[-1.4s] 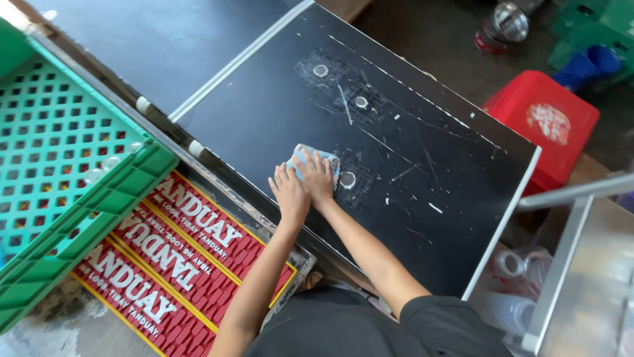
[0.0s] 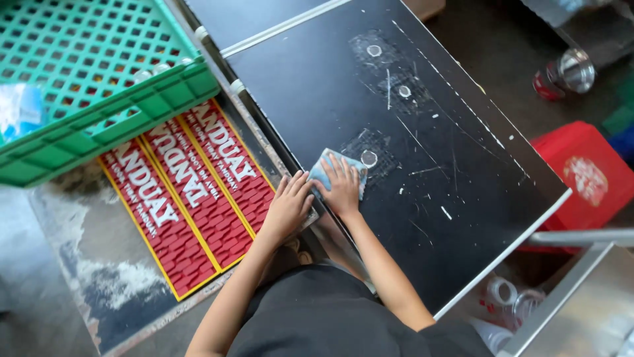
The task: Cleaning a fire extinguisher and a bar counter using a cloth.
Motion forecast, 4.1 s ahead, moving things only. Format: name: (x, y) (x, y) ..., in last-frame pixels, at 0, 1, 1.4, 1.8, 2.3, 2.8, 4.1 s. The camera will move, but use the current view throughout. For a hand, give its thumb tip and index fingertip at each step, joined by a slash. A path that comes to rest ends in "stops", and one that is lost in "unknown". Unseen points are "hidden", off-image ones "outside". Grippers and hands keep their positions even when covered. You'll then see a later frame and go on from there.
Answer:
light blue cleaning cloth: (338, 173) (227, 218) outside outside outside outside outside
left hand: (312, 198)/(312, 180) (154, 298)/(151, 280) outside outside outside outside outside
right hand: (311, 182)/(321, 160) (217, 221)/(226, 199) outside/(37, 346) outside outside outside outside

